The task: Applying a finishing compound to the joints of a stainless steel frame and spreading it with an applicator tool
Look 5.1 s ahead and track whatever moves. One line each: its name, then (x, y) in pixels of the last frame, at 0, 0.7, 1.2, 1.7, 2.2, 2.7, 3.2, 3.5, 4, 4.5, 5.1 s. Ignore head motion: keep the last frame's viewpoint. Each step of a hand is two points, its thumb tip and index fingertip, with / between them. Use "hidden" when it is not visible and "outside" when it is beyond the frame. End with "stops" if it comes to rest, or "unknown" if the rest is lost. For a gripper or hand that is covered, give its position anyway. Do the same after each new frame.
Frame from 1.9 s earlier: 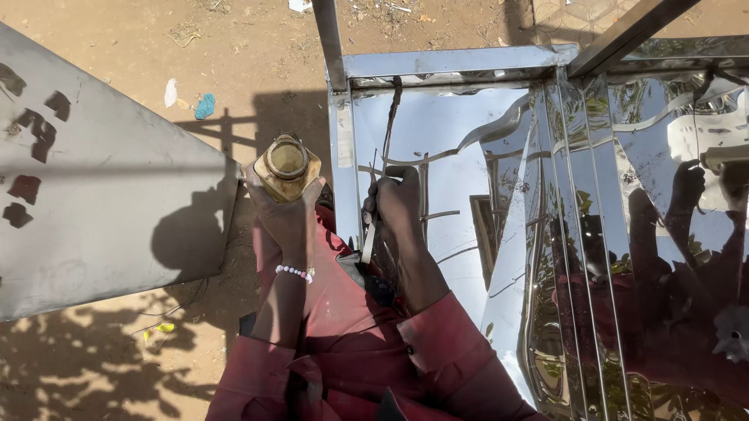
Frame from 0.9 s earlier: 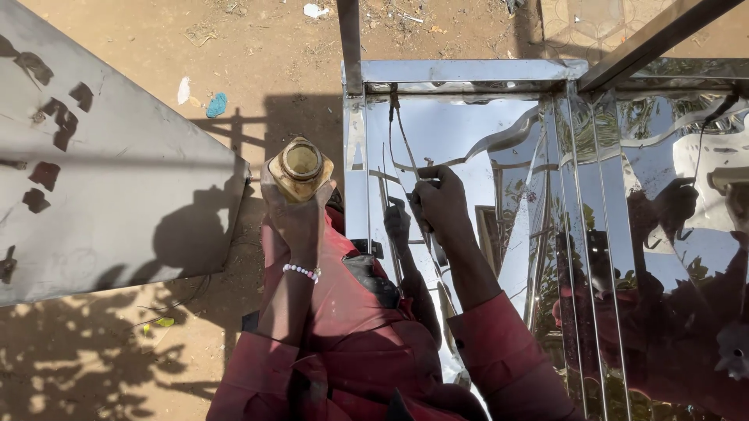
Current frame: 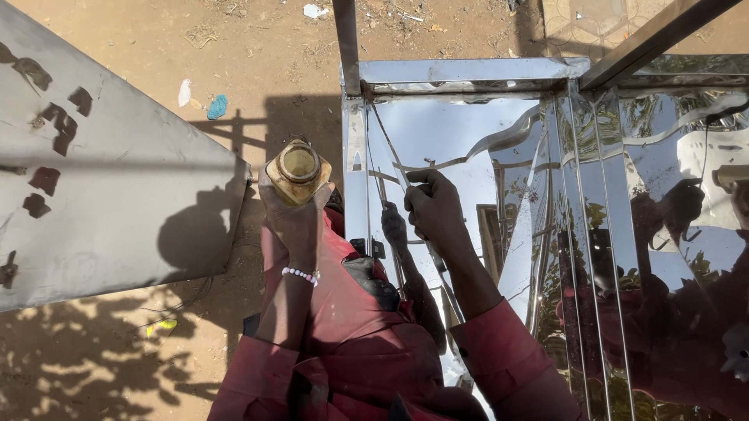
long thin metal applicator with swab tip: (407, 187) (405, 190) (400, 196) (426, 176) (429, 177) (425, 184) (421, 186) (418, 188) (402, 198) (435, 185) (581, 173)
left hand: (336, 188)/(270, 166) (338, 182)/(275, 160) (335, 182)/(277, 165) (336, 182)/(277, 162) (335, 182)/(276, 164) (343, 178)/(283, 158) (348, 177)/(291, 154) (343, 177)/(284, 156) (344, 180)/(286, 157) (346, 180)/(285, 159) (339, 186)/(281, 161)
right hand: (411, 190)/(406, 181) (410, 202)/(405, 192) (410, 214)/(405, 203) (443, 196)/(434, 188) (439, 197)/(432, 188) (432, 197)/(426, 188) (429, 195)/(425, 185) (427, 203)/(423, 192) (411, 214)/(404, 202) (446, 221)/(443, 204) (580, 197)/(580, 189)

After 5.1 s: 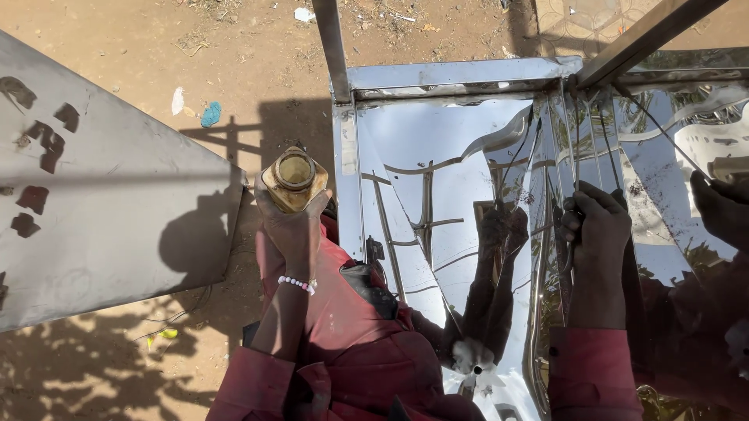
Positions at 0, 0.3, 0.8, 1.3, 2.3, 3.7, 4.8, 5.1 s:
yellowish plastic bottle: (294, 181) (295, 180) (296, 181) (300, 181) (234, 144) outside outside outside
long thin metal applicator with swab tip: (576, 170) (576, 169) (590, 186) (523, 192) (303, 183) outside outside outside
left hand: (330, 192)/(269, 170) (331, 192)/(276, 170) (331, 192)/(274, 170) (342, 191)/(276, 169) (234, 154)/(228, 123) outside outside outside
right hand: (576, 195)/(576, 186) (577, 184)/(576, 177) (586, 210)/(586, 201) (529, 228)/(526, 216) (316, 201)/(311, 192) outside outside outside

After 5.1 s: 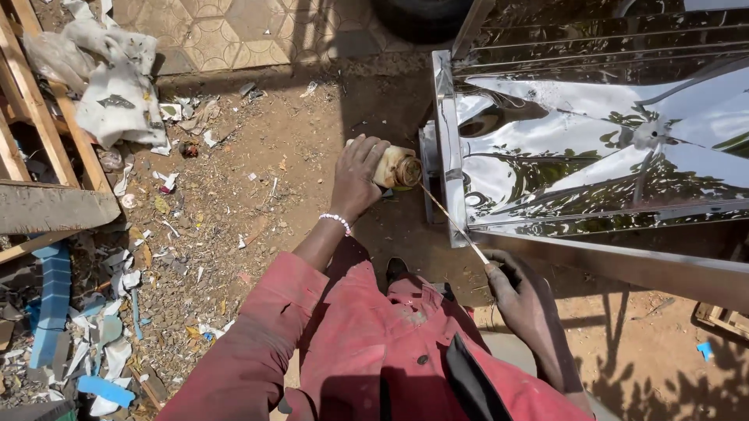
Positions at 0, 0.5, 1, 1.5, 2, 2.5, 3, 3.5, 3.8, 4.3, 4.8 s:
yellowish plastic bottle: (392, 167) (365, 94) (368, 61) (340, 65) (340, 68) (344, 77) (345, 87) (334, 91) (327, 92) (321, 97) (322, 97)
long thin metal applicator with swab tip: (468, 241) (396, 173) (406, 140) (435, 108) (438, 110) (439, 115) (437, 114) (421, 103) (409, 106) (406, 105) (412, 115)
left hand: (376, 180)/(386, 144) (342, 109)/(360, 68) (354, 83)/(361, 38) (340, 84)/(336, 41) (343, 87)/(336, 45) (346, 96)/(342, 55) (346, 108)/(343, 65) (333, 114)/(332, 68) (326, 116)/(324, 69) (320, 120)/(319, 73) (319, 124)/(320, 75)
right hand: (491, 266)/(482, 256) (402, 200)/(402, 191) (397, 159)/(405, 159) (434, 124)/(436, 126) (432, 130)/(433, 129) (441, 134)/(443, 134) (432, 132)/(434, 130) (412, 130)/(414, 127) (399, 132)/(398, 129) (399, 128)/(397, 126) (411, 135)/(411, 133)

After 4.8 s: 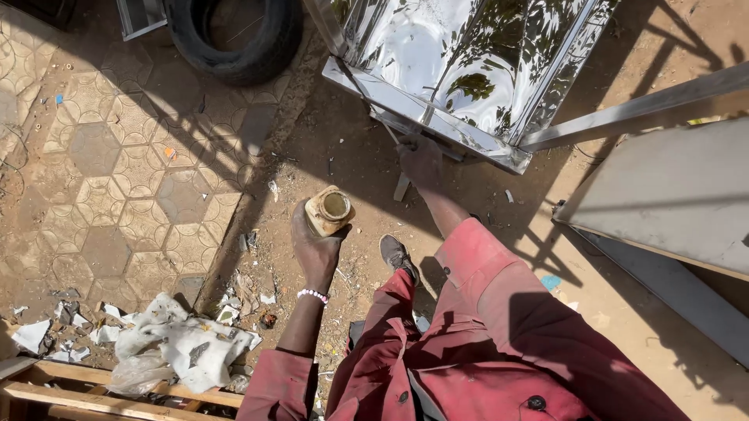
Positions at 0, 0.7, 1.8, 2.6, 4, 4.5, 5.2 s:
yellowish plastic bottle: (329, 210) (399, 203) (500, 272) (502, 267) (496, 261) (493, 258) (523, 243)
long thin metal applicator with swab tip: (386, 126) (557, 232) (580, 215) (574, 237) (572, 233) (600, 230) (595, 226)
left hand: (351, 227)/(309, 200) (415, 220)/(383, 182) (515, 294)/(484, 254) (521, 288)/(487, 247) (516, 283)/(479, 242) (512, 280)/(478, 240) (536, 266)/(508, 224)
right hand: (406, 140)/(401, 138) (577, 263)/(573, 255) (607, 242)/(600, 234) (587, 266)/(581, 257) (587, 256)/(581, 249) (616, 259)/(608, 250) (611, 250)/(604, 241)

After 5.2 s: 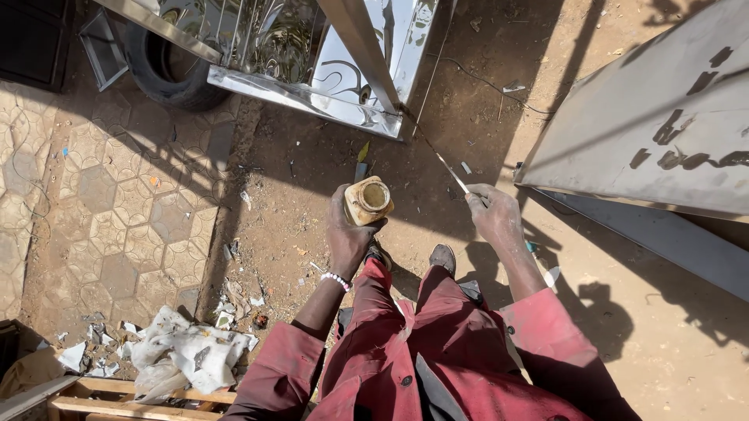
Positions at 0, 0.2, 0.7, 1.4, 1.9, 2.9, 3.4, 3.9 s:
yellowish plastic bottle: (367, 201) (372, 198) (373, 198) (368, 199) (367, 200) (386, 196) (405, 178) (435, 149)
long thin metal applicator with swab tip: (454, 174) (454, 178) (454, 174) (460, 181) (457, 179) (468, 168) (475, 140) (496, 51)
left hand: (386, 221)/(348, 184) (391, 221)/(353, 182) (393, 217)/(353, 182) (388, 218)/(349, 183) (388, 220)/(351, 184) (407, 218)/(370, 181) (424, 198)/(388, 160) (443, 171)/(410, 142)
right hand: (472, 195)/(468, 189) (469, 198)/(466, 192) (468, 194)/(465, 189) (477, 200)/(475, 194) (476, 197)/(472, 191) (491, 191)/(492, 188) (499, 158)/(490, 153) (534, 47)/(510, 51)

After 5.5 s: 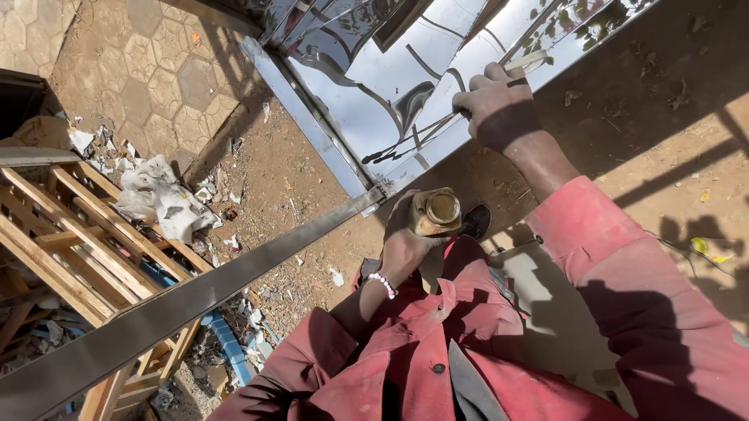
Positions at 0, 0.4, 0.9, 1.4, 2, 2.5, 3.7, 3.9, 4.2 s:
yellowish plastic bottle: (435, 213) (437, 215) (461, 153) (554, 13) outside outside outside outside outside
long thin metal applicator with swab tip: (451, 117) (438, 143) (602, 89) outside outside outside outside outside outside
left hand: (450, 239)/(417, 195) (468, 236)/(437, 220) (491, 178)/(444, 127) (590, 32)/outside outside outside outside outside outside
right hand: (476, 117)/(457, 111) (463, 136)/(454, 137) (654, 98)/(649, 84) outside outside outside outside outside outside

